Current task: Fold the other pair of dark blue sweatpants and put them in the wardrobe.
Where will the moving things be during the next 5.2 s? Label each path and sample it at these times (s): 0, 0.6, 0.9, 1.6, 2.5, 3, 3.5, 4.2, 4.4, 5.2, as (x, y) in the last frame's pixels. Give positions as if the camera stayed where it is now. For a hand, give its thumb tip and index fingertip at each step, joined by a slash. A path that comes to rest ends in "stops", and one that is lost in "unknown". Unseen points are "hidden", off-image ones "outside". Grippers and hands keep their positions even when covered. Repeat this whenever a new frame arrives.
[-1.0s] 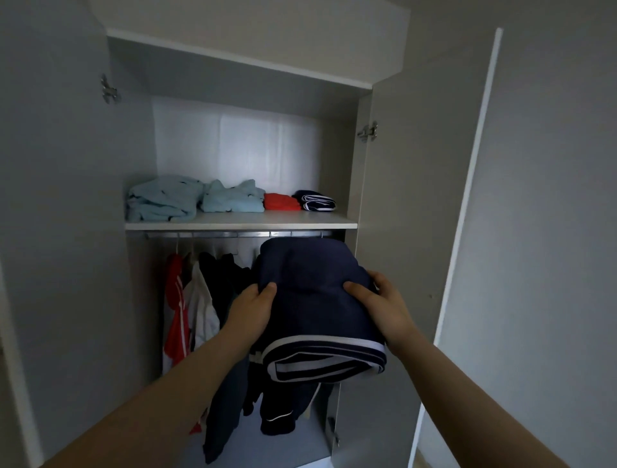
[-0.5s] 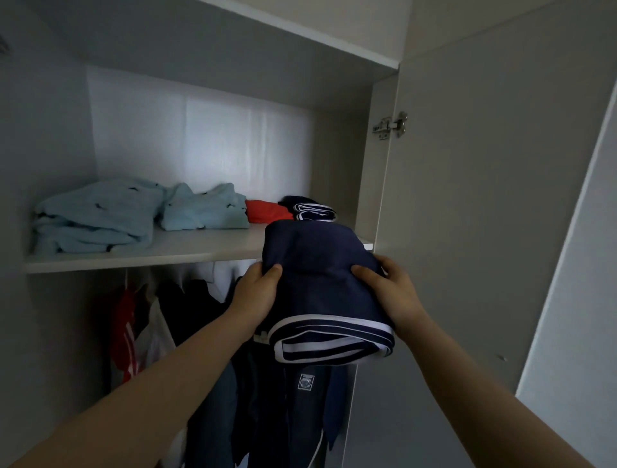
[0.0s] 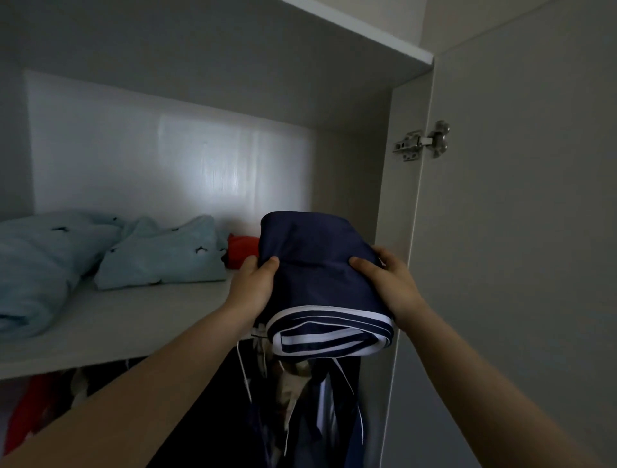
folded dark blue sweatpants with white stripes: (320, 282) (311, 232) (309, 219) (310, 244) (306, 242) (311, 233) stops
left hand: (274, 255)/(276, 260) (277, 208)/(279, 207) (283, 197)/(285, 197) (293, 227)/(299, 234) (309, 219)/(299, 222) (300, 225)/(290, 217) (293, 237)/(291, 232) (235, 341)/(229, 330) outside unknown
right hand: (351, 258)/(356, 248) (327, 213)/(329, 208) (327, 202)/(328, 199) (319, 225)/(323, 231) (314, 228)/(311, 230) (326, 218)/(324, 218) (335, 231)/(330, 228) (315, 303)/(311, 307) (210, 394)/(195, 384) unknown

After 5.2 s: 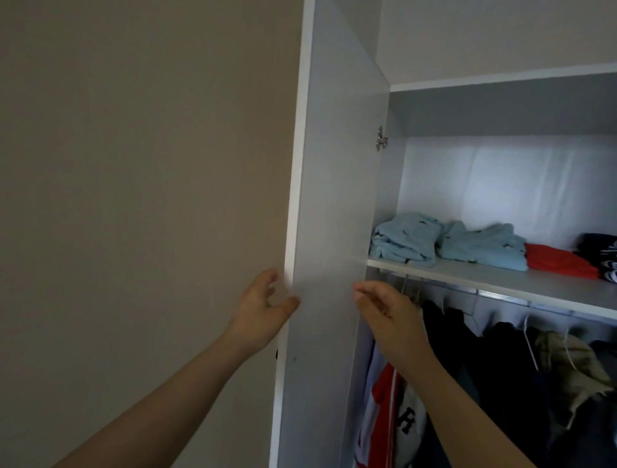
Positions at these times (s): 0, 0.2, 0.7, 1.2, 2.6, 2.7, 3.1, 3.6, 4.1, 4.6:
white wardrobe door with black knob: (328, 270) (326, 267) (370, 284) (433, 281) (481, 255) stops
left hand: (297, 294)/(282, 270) (309, 292)/(305, 275) (381, 308)/(379, 288) (493, 318)/(496, 290) outside outside outside outside outside (486, 314)/(491, 300)
right hand: (359, 294)/(353, 285) (372, 295)/(366, 286) (435, 313)/(429, 304) (582, 319)/(572, 313) outside outside outside outside outside (529, 328)/(578, 301)

